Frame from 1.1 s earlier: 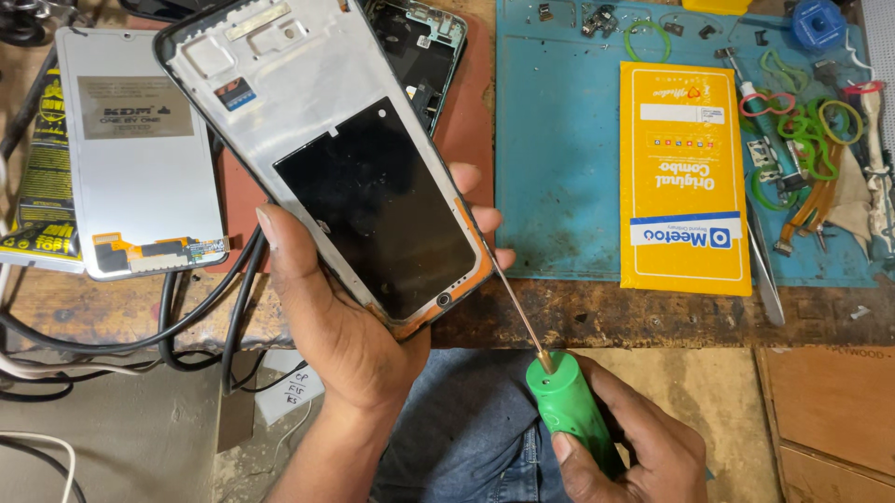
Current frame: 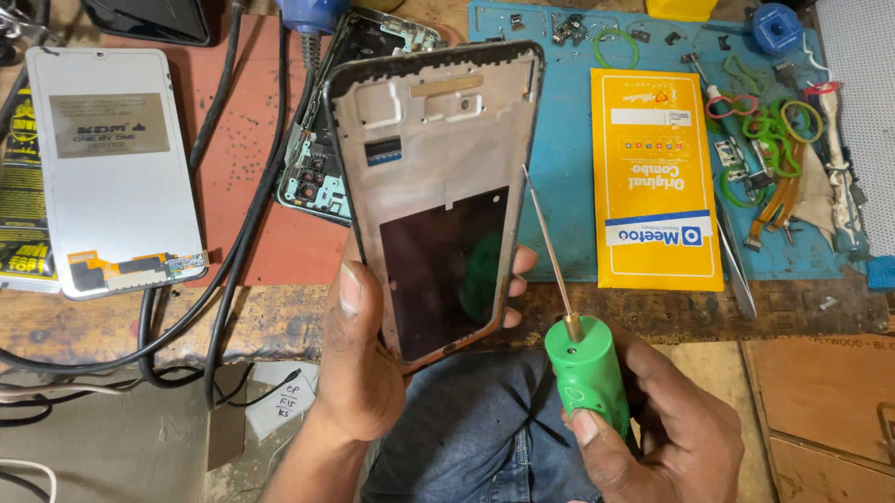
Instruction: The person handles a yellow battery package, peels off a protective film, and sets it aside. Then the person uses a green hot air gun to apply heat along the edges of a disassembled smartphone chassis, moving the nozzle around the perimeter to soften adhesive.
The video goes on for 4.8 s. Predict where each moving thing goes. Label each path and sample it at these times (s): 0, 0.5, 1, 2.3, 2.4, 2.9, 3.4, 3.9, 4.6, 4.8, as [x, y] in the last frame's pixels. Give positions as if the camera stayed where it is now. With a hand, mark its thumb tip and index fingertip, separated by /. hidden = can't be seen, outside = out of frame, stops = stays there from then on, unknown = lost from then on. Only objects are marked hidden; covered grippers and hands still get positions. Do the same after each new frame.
smartphone chassis with silver plate and black panel: [436, 203] [396, 197] [388, 191] [446, 215] [452, 218] [455, 218] [473, 225] [521, 253] [536, 272] [535, 275]
green handheld tool with metal rod: [589, 374] [540, 381] [530, 373] [578, 356] [578, 356] [576, 351] [599, 345] [775, 324] [852, 296] [842, 293]
left hand: [339, 273]/[474, 198] [314, 295]/[465, 202] [306, 294]/[461, 203] [358, 306]/[461, 206] [365, 308]/[465, 206] [376, 316]/[460, 204] [378, 305]/[488, 217] [411, 291]/[519, 244] [422, 299]/[536, 278] [421, 290]/[534, 263]
right hand: [586, 411]/[596, 332] [535, 410]/[556, 332] [523, 401]/[545, 329] [570, 390]/[591, 309] [569, 388]/[592, 310] [568, 388]/[588, 310] [589, 379]/[616, 302] [716, 356]/[763, 269] [799, 313]/[841, 252] [788, 314]/[836, 253]

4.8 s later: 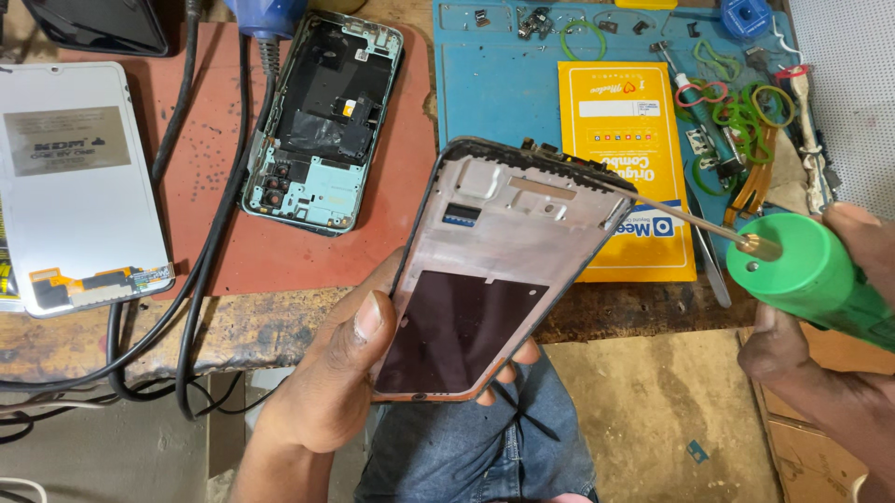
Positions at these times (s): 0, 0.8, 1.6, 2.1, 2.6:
smartphone chassis with silver plate and black panel: [492, 272] [505, 249] [477, 320] [453, 321] [442, 314]
green handheld tool with metal rod: [805, 274] [753, 301] [634, 278] [657, 285] [702, 294]
yellow battery package: [624, 168] [624, 168] [624, 168] [624, 168] [642, 172]
left hand: [367, 293]/[499, 259] [381, 260]/[507, 236] [377, 220]/[533, 231] [367, 204]/[474, 151] [370, 201]/[510, 180]
right hand: [756, 297]/[799, 235] [711, 329]/[714, 270] [547, 301]/[578, 263] [626, 327]/[637, 257] [682, 330]/[701, 243]

